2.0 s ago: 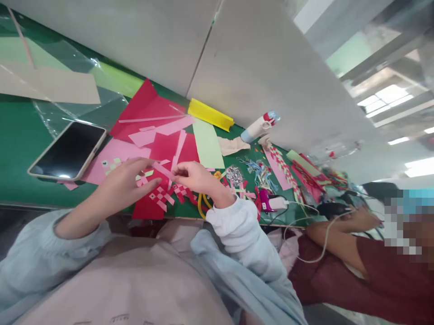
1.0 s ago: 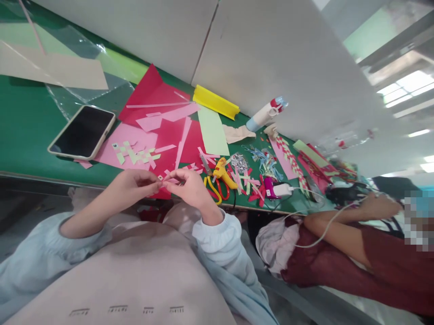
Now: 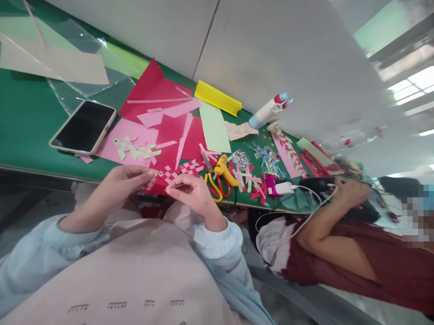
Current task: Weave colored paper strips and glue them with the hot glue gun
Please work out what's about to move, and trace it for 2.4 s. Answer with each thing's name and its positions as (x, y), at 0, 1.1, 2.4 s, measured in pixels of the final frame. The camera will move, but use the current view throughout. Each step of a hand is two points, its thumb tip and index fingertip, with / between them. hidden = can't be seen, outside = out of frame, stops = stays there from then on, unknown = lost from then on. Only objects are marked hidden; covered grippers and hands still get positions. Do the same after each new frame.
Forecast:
short pink paper strip: (168, 188) (173, 150) (162, 142)
left hand: (157, 175)/(154, 180) (121, 170)/(120, 178) (126, 141)/(122, 144)
right hand: (165, 190)/(166, 190) (176, 148)/(178, 151) (155, 146)/(163, 138)

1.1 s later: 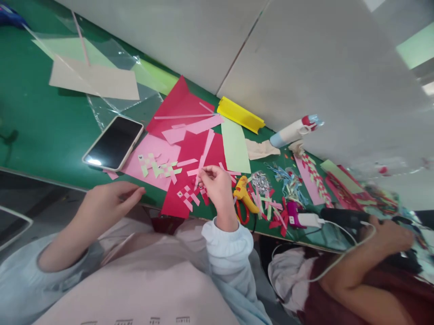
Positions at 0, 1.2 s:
short pink paper strip: (195, 172) (184, 161)
left hand: (144, 191)/(141, 196) (152, 161)/(147, 162)
right hand: (199, 170)/(199, 172) (178, 165)/(185, 156)

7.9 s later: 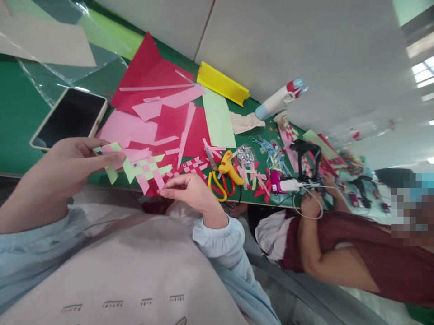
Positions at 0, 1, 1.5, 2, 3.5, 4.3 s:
green and pink woven paper piece: (139, 168) (136, 165) (139, 167) hidden (149, 159) (159, 179)
right hand: (157, 197)/(160, 193) (189, 163)/(188, 168) (172, 167)/(173, 173) (166, 186)/(166, 182) (151, 191)/(156, 195) (175, 171)/(175, 182)

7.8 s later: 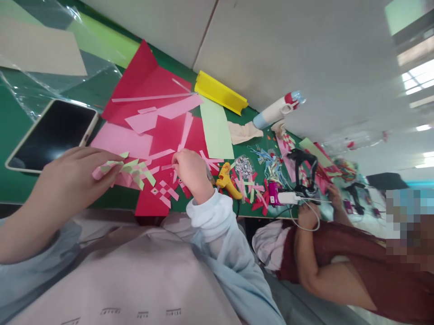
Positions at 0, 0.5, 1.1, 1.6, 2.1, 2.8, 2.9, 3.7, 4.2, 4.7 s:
short pink paper strip: (169, 167) (177, 171) (143, 207) (161, 201) (157, 193) (152, 193) stops
green and pink woven paper piece: (130, 172) (139, 171) (135, 162) (129, 164) stops
yellow hot glue gun: (225, 179) (225, 179) (225, 179) (225, 179) (225, 179) (225, 176) (225, 175) (206, 174) (187, 204) (176, 201)
left hand: (112, 171)/(121, 172) (138, 185)/(140, 182) (137, 180)/(140, 176) (132, 191)/(140, 188) (139, 204)/(151, 198) (155, 196)/(163, 194) (164, 196)/(171, 195) (167, 170)/(164, 166) (134, 206)/(138, 198) (137, 208)/(143, 198)
right hand: (177, 162)/(173, 166) (181, 171)/(178, 175) (154, 203)/(150, 207) (169, 200)/(165, 202) (162, 191)/(159, 187) (227, 189)/(231, 180) (226, 189)/(229, 180) (208, 192)/(211, 177) (185, 217)/(183, 220) (174, 213)/(176, 228)

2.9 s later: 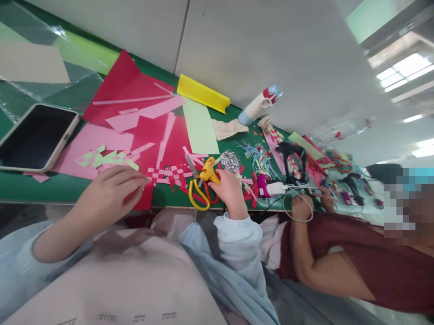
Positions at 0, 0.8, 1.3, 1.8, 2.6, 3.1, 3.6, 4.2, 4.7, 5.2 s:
yellow hot glue gun: (210, 170) (187, 167) (160, 196) (147, 193) (143, 193) (142, 192) (142, 193) (144, 190) (144, 190) (135, 188)
left hand: (139, 186)/(149, 186) (137, 158)/(139, 157) (112, 199)/(117, 192) (117, 202)/(124, 193) stops
right hand: (211, 182)/(214, 174) (187, 182)/(189, 167) (161, 206)/(163, 211) (152, 203)/(156, 219) (150, 204)/(158, 223) (149, 203)/(159, 222) (147, 204)/(158, 217) (150, 200)/(160, 217) (148, 200)/(159, 218) (142, 198)/(152, 214)

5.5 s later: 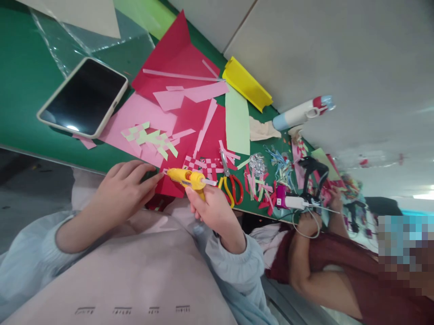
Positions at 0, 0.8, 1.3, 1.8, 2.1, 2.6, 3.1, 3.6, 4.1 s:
yellow hot glue gun: (188, 179) (192, 181) (187, 178) (193, 181) (195, 182) (195, 183) (203, 183) (196, 175) (192, 184)
left hand: (153, 186)/(164, 176) (155, 185)/(161, 175) (155, 186)/(162, 175) (154, 185)/(161, 175) (154, 185)/(162, 175) (154, 186)/(163, 176) (148, 185)/(148, 183) (187, 229)/(167, 246) (190, 234)/(172, 253)
right hand: (183, 187)/(189, 205) (188, 190)/(195, 206) (185, 187)/(191, 206) (187, 189)/(193, 204) (190, 192)/(196, 206) (190, 192)/(199, 207) (200, 193)/(202, 207) (190, 190)/(197, 180) (194, 195)/(196, 185)

